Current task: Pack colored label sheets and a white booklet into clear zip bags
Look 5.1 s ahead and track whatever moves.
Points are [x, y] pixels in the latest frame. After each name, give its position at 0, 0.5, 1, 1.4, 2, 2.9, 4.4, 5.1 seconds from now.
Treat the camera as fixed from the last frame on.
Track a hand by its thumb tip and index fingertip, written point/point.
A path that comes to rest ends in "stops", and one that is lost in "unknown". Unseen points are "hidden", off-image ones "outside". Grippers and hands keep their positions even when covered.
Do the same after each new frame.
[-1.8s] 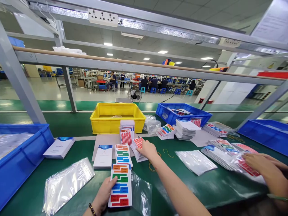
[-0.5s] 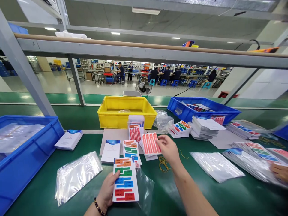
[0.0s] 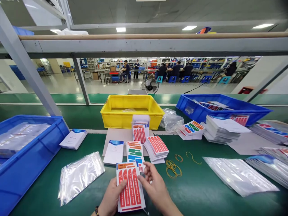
multicolor label sheet with white booklet: [129, 183] [144, 150] [135, 164] [132, 190] [134, 191] [134, 195] hidden hidden
red label sheet: [129, 188] [143, 149] [133, 157] [131, 172] [132, 175] [133, 180] [128, 190] [128, 190]
clear zip bag: [145, 208] [138, 189] [133, 176] [132, 177] [133, 179] [133, 181] [133, 188] [133, 188]
clear zip bag: [81, 176] [81, 176] [81, 176] [81, 176] [81, 176] [81, 176] [110, 200] [113, 202]
left hand: [129, 179]/[132, 180] [133, 178]/[134, 184] [131, 171]/[131, 177] [131, 167]/[131, 173] [132, 170]/[128, 173] [130, 172]/[131, 171] [117, 180]/[116, 193] [118, 184]/[112, 196]
right hand: [139, 175]/[141, 165] [151, 146]/[149, 143] [140, 158]/[139, 151] [136, 173]/[135, 174] [139, 175]/[135, 169] [135, 174]/[134, 175] [121, 188]/[111, 177] [122, 183]/[121, 193]

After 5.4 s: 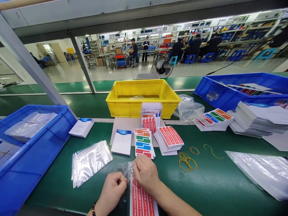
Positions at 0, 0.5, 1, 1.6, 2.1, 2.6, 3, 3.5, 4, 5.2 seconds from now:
clear zip bag: [124, 183] [121, 187] [119, 185] hidden hidden [162, 189] [163, 183] [152, 190] [151, 186] [141, 192]
white booklet with blue top: [122, 142] [122, 142] [121, 142] [119, 178] [132, 179] [138, 175] [137, 174] [136, 177] [138, 179] [143, 164]
multicolor label sheet: [144, 143] [144, 143] [144, 143] [143, 143] [137, 157] [138, 173] [138, 168] [135, 167] [137, 167] [142, 160]
red label sheet: [170, 136] [170, 136] [170, 136] [170, 136] [170, 136] [169, 135] [169, 133] [142, 154] [136, 171] [140, 163]
left hand: [126, 177]/[120, 186] [118, 179]/[124, 176] [121, 178]/[115, 191] [117, 173]/[121, 172] [127, 162]/[136, 169] [135, 165]/[137, 169] [137, 164]/[137, 167] [129, 155]/[137, 161] [138, 166]/[141, 168] [136, 169]/[137, 174]
right hand: [135, 163]/[134, 172] [129, 178]/[123, 180] [123, 155]/[121, 148] [144, 160]/[139, 146] [142, 166]/[138, 166] [166, 138]/[172, 138] [171, 137]/[172, 144] [148, 165]/[140, 161] [147, 153]/[142, 147] [146, 151]/[145, 143]

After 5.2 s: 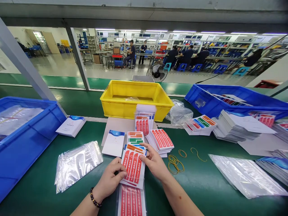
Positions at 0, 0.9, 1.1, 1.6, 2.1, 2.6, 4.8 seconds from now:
clear zip bag: [130, 197] [129, 191] [130, 191] [129, 196] [129, 196] [129, 194] [125, 203]
white booklet with blue top: [135, 166] [131, 196] [130, 196] [131, 198] [130, 195] [130, 192] hidden
multicolor label sheet: [134, 163] [130, 194] [130, 194] [131, 197] [130, 194] [130, 190] hidden
red label sheet: [132, 166] [130, 199] [129, 199] [130, 202] [129, 201] [129, 199] [124, 206]
clear zip bag: [78, 165] [78, 165] [78, 165] [78, 165] [78, 165] [77, 164] [120, 180]
left hand: [127, 172]/[128, 178] [127, 168]/[123, 173] [127, 168]/[122, 173] [128, 174]/[128, 179] [127, 172]/[126, 177] [102, 160]/[103, 166] [119, 177]/[123, 175]
right hand: [139, 154]/[138, 145] [134, 174]/[131, 171] [132, 171]/[134, 173] [130, 172]/[131, 178] [129, 171]/[131, 177] [132, 165]/[132, 168] [126, 177]/[120, 180]

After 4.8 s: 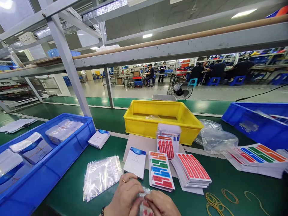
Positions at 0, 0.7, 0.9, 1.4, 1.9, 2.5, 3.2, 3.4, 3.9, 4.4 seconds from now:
clear zip bag: [143, 201] [133, 214] [132, 213] [151, 215] outside outside outside stops
white booklet with blue top: [135, 162] [135, 162] [135, 161] [128, 195] [151, 203] [154, 204] [151, 201] stops
multicolor label sheet: [161, 170] [161, 170] [161, 170] [161, 170] [160, 168] [151, 200] [150, 199] [149, 199] [148, 201] [148, 201]
red label sheet: [193, 167] [193, 167] [193, 167] [193, 167] [193, 167] [193, 167] [192, 164] [192, 164] [204, 169] [207, 169]
left hand: [143, 198]/[146, 197] [135, 199]/[128, 209] [125, 182]/[131, 198] [127, 180]/[134, 188] [150, 202]/[156, 203] [152, 185]/[154, 195] [151, 186]/[148, 195] [151, 185]/[148, 193] stops
right hand: [149, 201]/[143, 203] [137, 178]/[134, 172] [135, 178]/[135, 174] [135, 194]/[136, 191] [167, 156]/[163, 156] [163, 179]/[159, 182] [189, 169]/[196, 173] [192, 170]/[198, 172] [200, 172]/[210, 179] [209, 177]/[211, 177]

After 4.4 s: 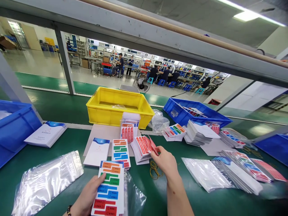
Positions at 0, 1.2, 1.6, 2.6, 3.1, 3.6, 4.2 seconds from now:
clear zip bag: [135, 193] [137, 195] [135, 193] [131, 195] [112, 207] [111, 209] [111, 206]
white booklet with blue top: [110, 189] [111, 187] [110, 188] [112, 190] [122, 162] [117, 182] [111, 213]
multicolor label sheet: [108, 188] [109, 186] [109, 188] [111, 187] [121, 160] [117, 179] [110, 209]
red label sheet: [153, 146] [154, 144] [165, 131] [108, 192] [118, 162] [115, 182] [109, 213]
left hand: [111, 172]/[108, 180] [112, 173]/[107, 180] [111, 172]/[110, 179] [112, 182]/[117, 185] [112, 185]/[112, 194] [111, 180]/[111, 187] [112, 180]/[107, 186]
right hand: [154, 151]/[154, 150] [160, 148]/[152, 137] [169, 138]/[164, 136] [119, 173]/[117, 168] [129, 155]/[129, 152] unknown

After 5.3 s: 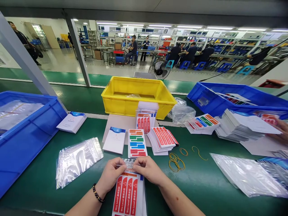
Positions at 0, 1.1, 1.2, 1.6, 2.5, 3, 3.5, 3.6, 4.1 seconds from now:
clear zip bag: [79, 161] [77, 161] [79, 158] [90, 163] [115, 176] [126, 173] [125, 176] [128, 177] [120, 179]
left hand: [129, 166]/[124, 170] [95, 157]/[97, 162] [89, 157]/[87, 164] [94, 163]/[92, 173] [126, 169]/[120, 180] [126, 174]/[119, 180] [122, 166]/[122, 170] [122, 173]/[125, 173] [116, 182]/[113, 189]
right hand: [131, 167]/[134, 172] [136, 160]/[134, 158] [136, 160]/[134, 160] [129, 164]/[125, 167] [127, 170]/[128, 178] [133, 163]/[132, 171] [130, 170]/[125, 173] [130, 171]/[127, 177] [118, 156]/[114, 151]

